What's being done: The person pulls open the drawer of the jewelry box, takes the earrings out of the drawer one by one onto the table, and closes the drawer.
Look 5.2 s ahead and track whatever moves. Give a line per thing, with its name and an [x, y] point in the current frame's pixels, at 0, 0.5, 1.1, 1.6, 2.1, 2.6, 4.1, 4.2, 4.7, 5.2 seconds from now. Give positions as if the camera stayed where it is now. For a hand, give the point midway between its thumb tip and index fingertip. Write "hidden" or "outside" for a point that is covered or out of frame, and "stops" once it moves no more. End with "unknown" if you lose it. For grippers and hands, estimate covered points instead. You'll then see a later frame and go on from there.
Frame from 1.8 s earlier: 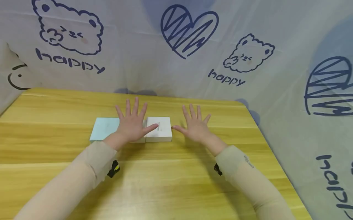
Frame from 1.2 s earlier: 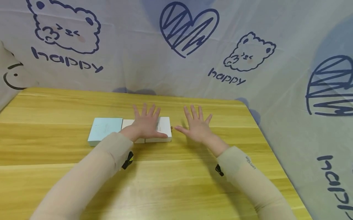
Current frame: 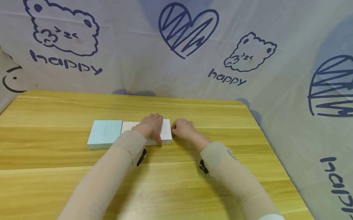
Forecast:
peach drawer with black lining: hidden [172, 131] [173, 134] [177, 134] [178, 134] [187, 133] [184, 135] stops
white flower earring: hidden hidden [180, 134] [180, 134] [180, 134] [180, 134] [180, 134] [180, 134] [178, 133] [183, 127]
left hand: [161, 130] [161, 131] [160, 133] [160, 133] [160, 132] [160, 132] [175, 133] stops
right hand: [171, 130] [177, 131] [183, 133] [188, 133] [190, 133] [199, 134] [182, 129] [182, 129] [183, 129] [186, 123]

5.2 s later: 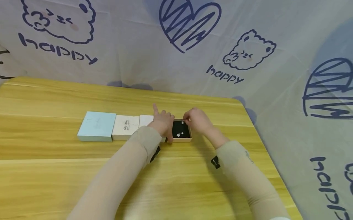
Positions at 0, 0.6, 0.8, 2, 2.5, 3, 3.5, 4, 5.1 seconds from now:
white flower earring: [183, 123] [193, 126] [193, 125] hidden hidden hidden [194, 125] [194, 125] hidden
white flower earring: [179, 135] [179, 135] [179, 135] [179, 135] [177, 134] [183, 128] [196, 126] [198, 133] [198, 133]
right hand: [183, 119] [193, 121] [194, 123] [180, 132] [179, 131] [185, 124] [197, 123] [197, 128] [187, 120]

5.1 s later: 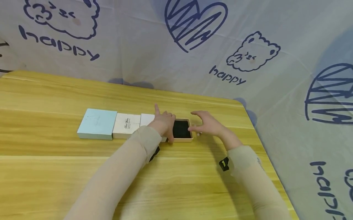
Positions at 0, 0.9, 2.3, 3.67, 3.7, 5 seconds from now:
white jewelry box sleeve: [153, 127] [154, 127] [155, 128] [155, 128] [155, 128] [163, 123]
peach drawer with black lining: [180, 130] [180, 130] [177, 130] [171, 129] [171, 129] hidden
left hand: [173, 129] [169, 127] [157, 129] [158, 129] [158, 129] [162, 122]
right hand: [188, 120] [183, 127] [181, 128] [172, 127] [172, 127] [168, 123]

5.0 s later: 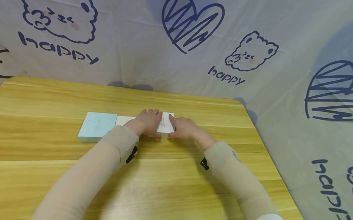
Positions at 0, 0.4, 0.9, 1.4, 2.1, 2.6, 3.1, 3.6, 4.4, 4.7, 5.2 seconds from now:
white jewelry box sleeve: [163, 124] [166, 115] stops
cream jewelry box sleeve: [127, 128] [128, 129] [131, 130] [142, 134] [153, 137] stops
cream drawer with black lining: hidden hidden hidden hidden hidden hidden [165, 136] [168, 136] [171, 137] stops
left hand: [161, 124] [142, 126] [137, 131] [148, 138] [159, 138] stops
right hand: [168, 124] [171, 118] [173, 114] [170, 119] [167, 129] [165, 134] [167, 136] [174, 134] [182, 134] [183, 134] [185, 134]

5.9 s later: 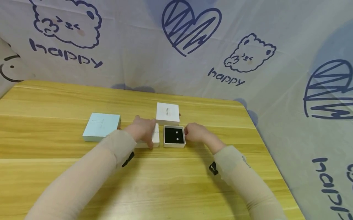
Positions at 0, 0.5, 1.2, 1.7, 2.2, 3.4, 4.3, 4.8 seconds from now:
pearl stud earring: [176, 133] [176, 133] [176, 133] [176, 133] [175, 133] [184, 122] [189, 129] hidden
left hand: [153, 134] [157, 134] [167, 136] stops
right hand: [186, 135] [185, 135] [185, 135] [181, 128] [174, 133] [183, 123] [188, 127] [179, 126]

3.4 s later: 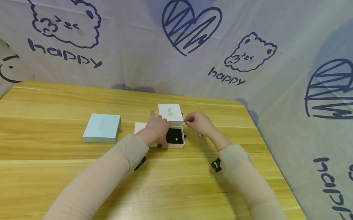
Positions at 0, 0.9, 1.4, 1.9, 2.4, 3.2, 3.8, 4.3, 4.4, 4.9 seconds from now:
pearl stud earring: [185, 122] [190, 129] hidden hidden hidden hidden [186, 129] stops
pearl stud earring: [176, 139] [176, 139] [176, 139] [176, 139] [176, 139] [176, 136] [189, 128] [191, 132] stops
right hand: [183, 123] [188, 127] [180, 126] [174, 138] [175, 138] [177, 135] [187, 127] [190, 131] stops

